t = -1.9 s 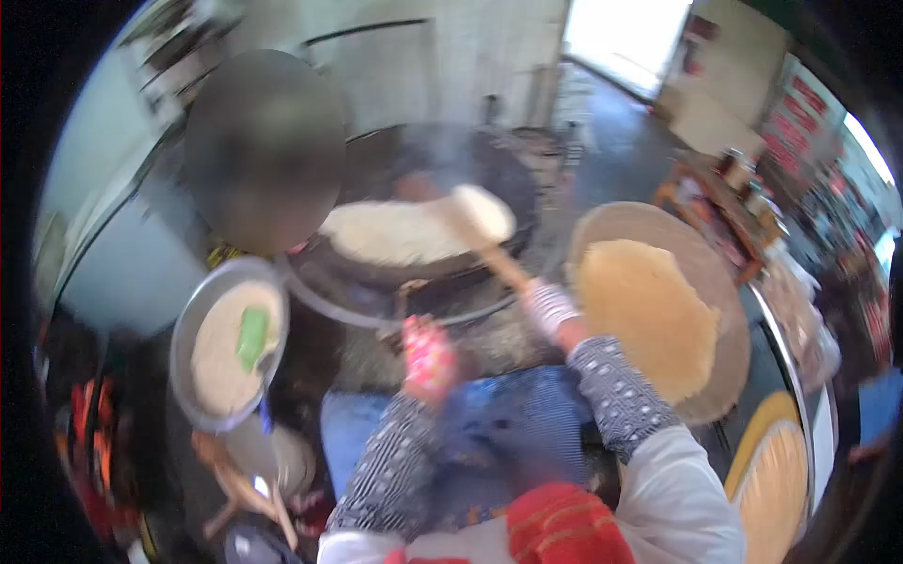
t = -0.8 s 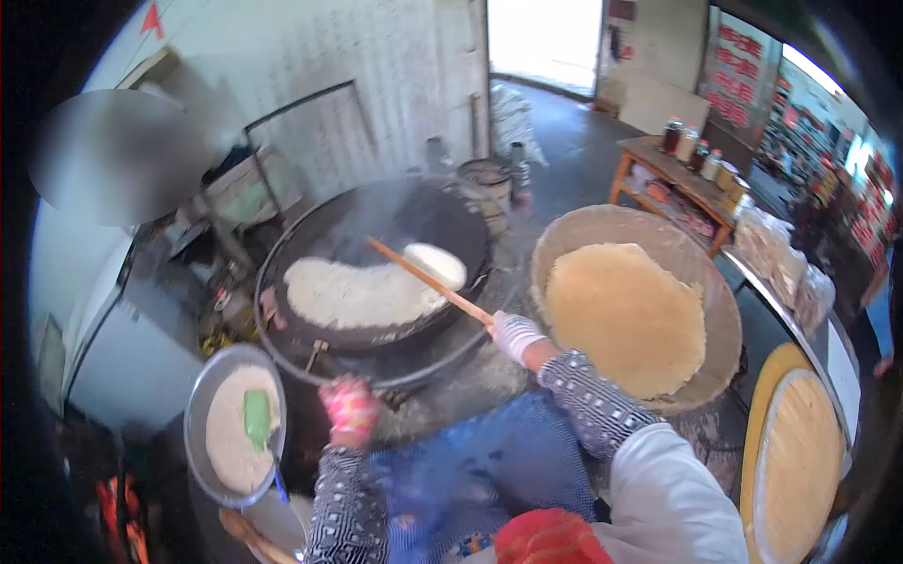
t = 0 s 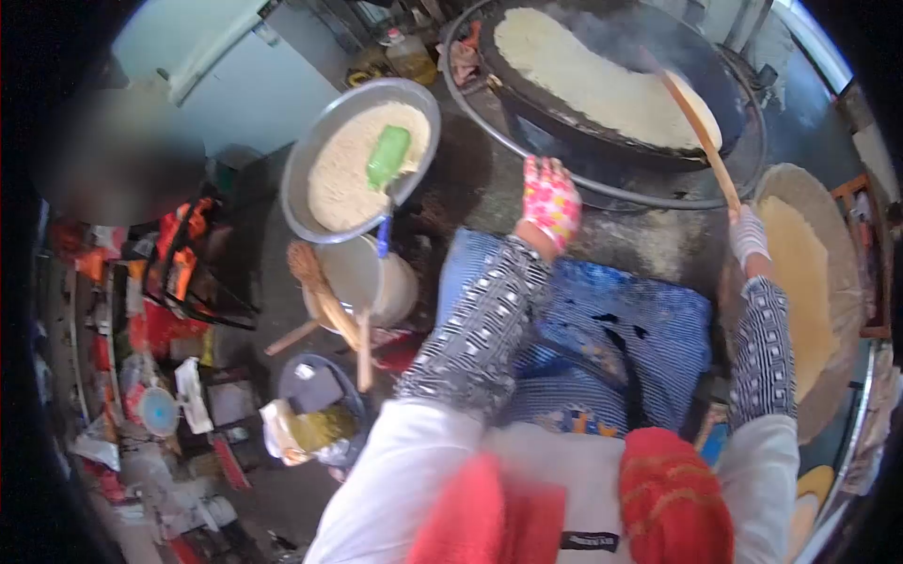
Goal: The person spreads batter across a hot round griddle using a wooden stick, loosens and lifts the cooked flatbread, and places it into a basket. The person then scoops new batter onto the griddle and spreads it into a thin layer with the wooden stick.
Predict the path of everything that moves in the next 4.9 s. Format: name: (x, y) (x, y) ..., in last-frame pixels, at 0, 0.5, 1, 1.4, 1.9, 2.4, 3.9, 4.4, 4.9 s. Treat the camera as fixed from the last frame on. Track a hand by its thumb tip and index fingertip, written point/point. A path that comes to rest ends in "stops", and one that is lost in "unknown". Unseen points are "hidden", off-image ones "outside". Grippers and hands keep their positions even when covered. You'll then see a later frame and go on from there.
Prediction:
long curved wooden stick: (701, 135) (677, 119) (700, 119) (678, 109) (712, 145) (703, 141) (705, 123) (643, 132) (695, 121)
round black griddle with metal ring: (604, 92) (615, 84) (598, 80) (609, 76) (636, 77) (660, 78) (635, 75) (612, 80) (602, 90)
lump of white dough: (696, 113) (699, 113) (698, 105) (695, 107) (708, 110) (720, 116) (707, 112) (688, 107) (697, 109)
left hand: (571, 200)/(560, 169) (563, 185)/(550, 166) (599, 212)/(591, 183) (573, 199)/(565, 171) (558, 188)/(547, 165) (614, 229)/(610, 187) (587, 219)/(583, 180) (552, 195)/(540, 161) (615, 223)/(606, 185)

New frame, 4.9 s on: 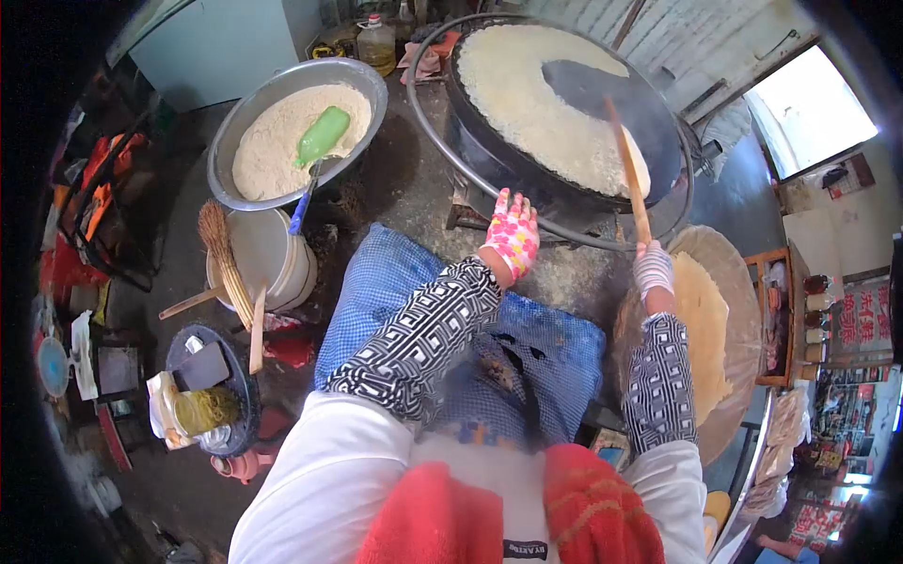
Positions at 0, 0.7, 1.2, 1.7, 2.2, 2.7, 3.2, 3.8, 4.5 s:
long curved wooden stick: (629, 172) (632, 170) (646, 201) (624, 166) (640, 190) (590, 166) (639, 167) (647, 189) (642, 174)
round black griddle with metal ring: (553, 124) (569, 116) (607, 130) (595, 122) (582, 119) (573, 110) (572, 113) (604, 117) (587, 117)
left hand: (530, 247)/(529, 210) (490, 205)/(490, 184) (508, 237)/(515, 202) (482, 213)/(481, 180) (457, 189)/(454, 158) (512, 232)/(511, 200) (482, 208)/(478, 181) (514, 233)/(519, 194) (481, 210)/(479, 176)

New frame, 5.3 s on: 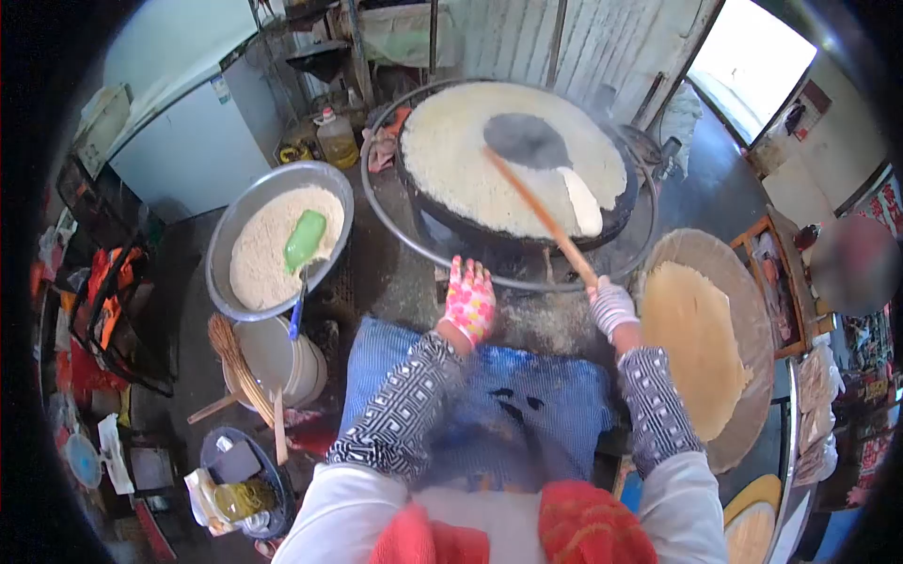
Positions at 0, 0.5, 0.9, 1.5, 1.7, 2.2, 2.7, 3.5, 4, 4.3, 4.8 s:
long curved wooden stick: (542, 216) (584, 203) (548, 215) (559, 212) (560, 271) (563, 215) (555, 201) (560, 214) (520, 185) (530, 182) (544, 182)
round black griddle with metal ring: (514, 172) (511, 179) (510, 179) (525, 181) (524, 184) (524, 179) (515, 166) (536, 169) (532, 158) (508, 159) (487, 170)
lump of white dough: (581, 200) (591, 204) (578, 206) (574, 208) (563, 209) (554, 188) (548, 178) (544, 172) (537, 156) (525, 156) (527, 152)
left hand: (486, 299)/(482, 270) (447, 275)/(443, 255) (490, 289)/(485, 264) (471, 288)/(465, 270) (457, 287)/(454, 262) (495, 306)/(494, 275) (444, 280)/(439, 255) (430, 283)/(426, 255) (433, 273)/(437, 240) (456, 294)/(452, 260) (419, 260)/(414, 241)
right hand: (598, 281)/(606, 286) (605, 273)/(614, 278) (601, 286)/(609, 287) (594, 287)/(600, 291) (609, 361)/(619, 361) (605, 288)/(613, 291) (604, 271)/(612, 276) (585, 282)/(588, 287) (577, 253)/(583, 258) (577, 258)/(587, 261) (589, 251)/(600, 255)

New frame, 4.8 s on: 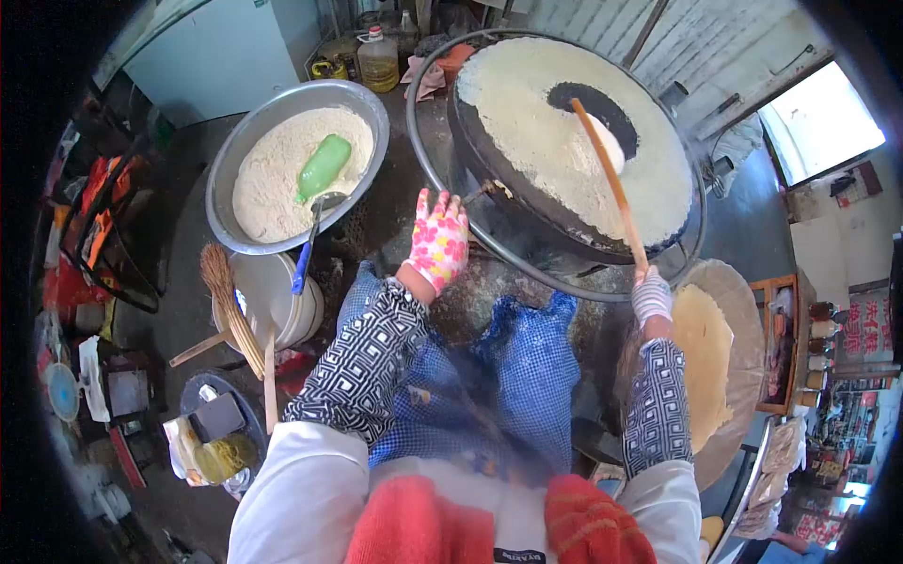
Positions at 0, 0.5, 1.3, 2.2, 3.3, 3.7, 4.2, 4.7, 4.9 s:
long curved wooden stick: (612, 180) (604, 175) (640, 201) (651, 216) (639, 192) (625, 201) (645, 206) (624, 229) (640, 215)
round black griddle with metal ring: (564, 155) (571, 151) (575, 157) (595, 163) (578, 150) (576, 151) (578, 155) (573, 160) (570, 160)
lump of white dough: (605, 144) (608, 136) (627, 145) (642, 151) (636, 153) (631, 156) (642, 163) (629, 166) (629, 159)
left hand: (461, 234)/(459, 210) (474, 233)/(476, 201) (472, 249)/(474, 217) (463, 256)/(475, 226) (482, 260)/(480, 227) (431, 192)/(430, 165) (544, 297)/(553, 280) (448, 214)/(442, 215) (422, 183)/(417, 183)
right hand: (637, 270)/(645, 276) (640, 267)/(646, 273) (657, 285)/(662, 290) (656, 294)/(658, 299) (655, 283)/(660, 287) (655, 290)/(661, 294) (658, 293)/(663, 301) (661, 316)/(668, 319) (671, 300)/(674, 309)

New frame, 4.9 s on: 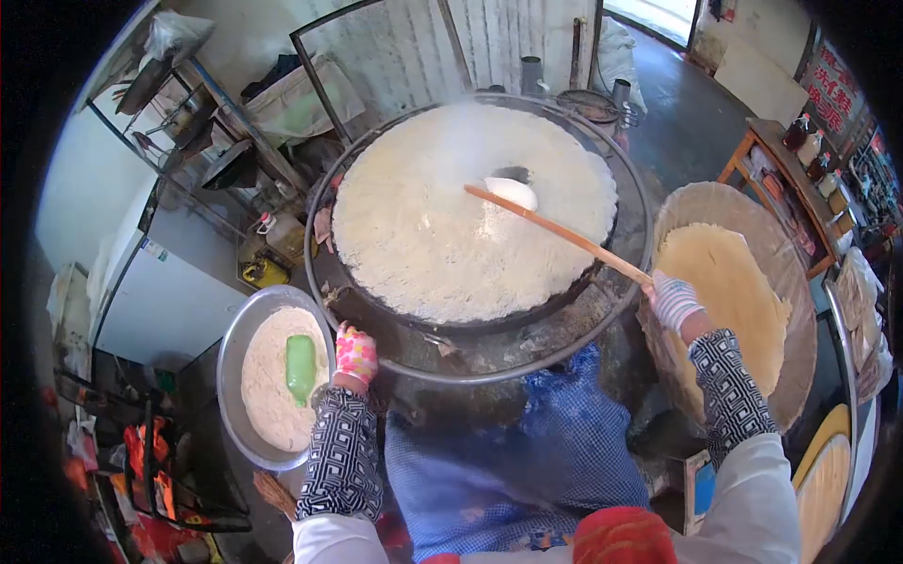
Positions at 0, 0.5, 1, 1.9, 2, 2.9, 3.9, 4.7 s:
long curved wooden stick: (562, 233) (561, 257) (514, 258) (442, 265) (430, 272) (478, 322) (537, 338) (376, 374)
metal ladle with blue handle: (313, 409) (313, 409) (313, 409) (306, 439) (289, 439) (454, 265) (318, 417) (313, 420)
lump of white dough: (509, 195) (502, 194) (475, 169) (408, 182) (400, 189) (459, 232) (305, 402) (312, 410)
left hand: (368, 349)/(365, 351) (364, 344)/(361, 344) (541, 456)/(537, 423) (333, 490)/(312, 471) (330, 496)/(306, 482) (494, 354)/(466, 327) (307, 448)/(311, 444) (411, 494)/(406, 478)
right hand: (646, 287)/(657, 290) (579, 375)/(578, 347) (525, 316)/(528, 301) (447, 330)/(457, 311) (437, 337)/(445, 315) (492, 431)/(485, 413) (599, 395)/(577, 371) (444, 425)/(436, 400)

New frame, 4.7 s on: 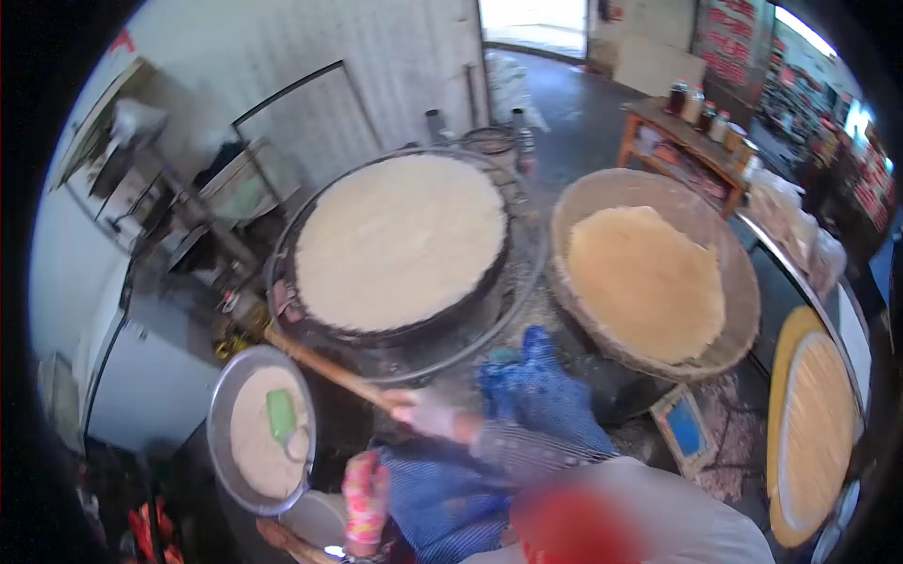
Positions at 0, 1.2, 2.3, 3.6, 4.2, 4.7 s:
long curved wooden stick: (336, 374) (453, 224) (463, 184) (461, 292) (409, 264) (350, 519)
left hand: (381, 470)/(374, 455) (488, 356)/(476, 341) (322, 371)/(320, 371) (316, 368)/(314, 370) (505, 424)/(497, 422) outside
right hand: (396, 406)/(387, 390) (498, 278)/(489, 261) (511, 216)/(502, 203) (551, 349)/(529, 325) (495, 333)/(484, 358) (424, 502)/(418, 481)

